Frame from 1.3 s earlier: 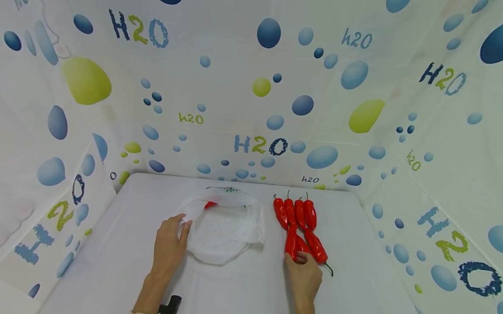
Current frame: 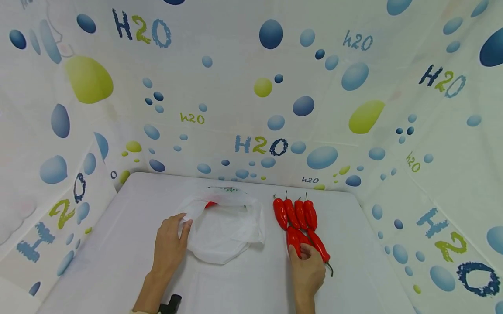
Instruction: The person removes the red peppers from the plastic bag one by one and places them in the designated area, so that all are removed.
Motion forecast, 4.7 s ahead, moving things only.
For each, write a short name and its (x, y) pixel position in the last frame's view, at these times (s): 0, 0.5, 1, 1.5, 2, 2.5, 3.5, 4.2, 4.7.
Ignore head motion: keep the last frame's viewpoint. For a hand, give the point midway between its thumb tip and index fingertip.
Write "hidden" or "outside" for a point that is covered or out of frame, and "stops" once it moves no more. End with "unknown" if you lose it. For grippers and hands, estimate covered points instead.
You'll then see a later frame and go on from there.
right hand: (291, 245) (277, 232) (258, 222) (244, 217) (231, 215) (221, 214) (207, 211) (204, 206) (205, 205)

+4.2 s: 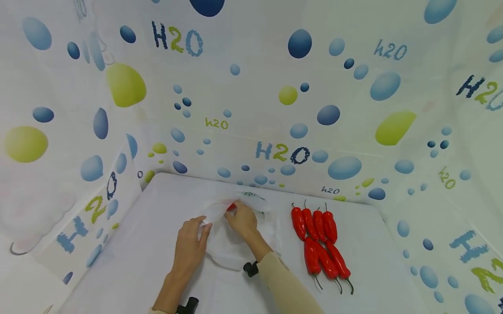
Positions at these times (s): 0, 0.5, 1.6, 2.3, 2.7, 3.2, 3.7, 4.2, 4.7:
red chili pepper: (232, 208) (231, 208) (238, 211) (245, 213) (247, 214) (249, 216) (249, 218) (256, 222) (262, 225)
right hand: (223, 209) (224, 208) (234, 209) (242, 214) (244, 214) (246, 218) (248, 225) (254, 230) (258, 234)

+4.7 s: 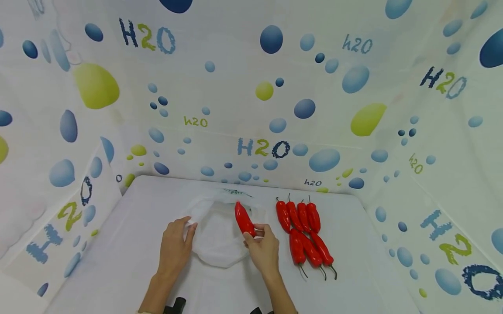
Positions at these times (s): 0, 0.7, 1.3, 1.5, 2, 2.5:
red chili pepper: (244, 220) (257, 223) (272, 227) (276, 231) (281, 239) (287, 244)
right hand: (242, 229) (255, 233) (270, 238) (273, 241) (278, 249) (284, 254)

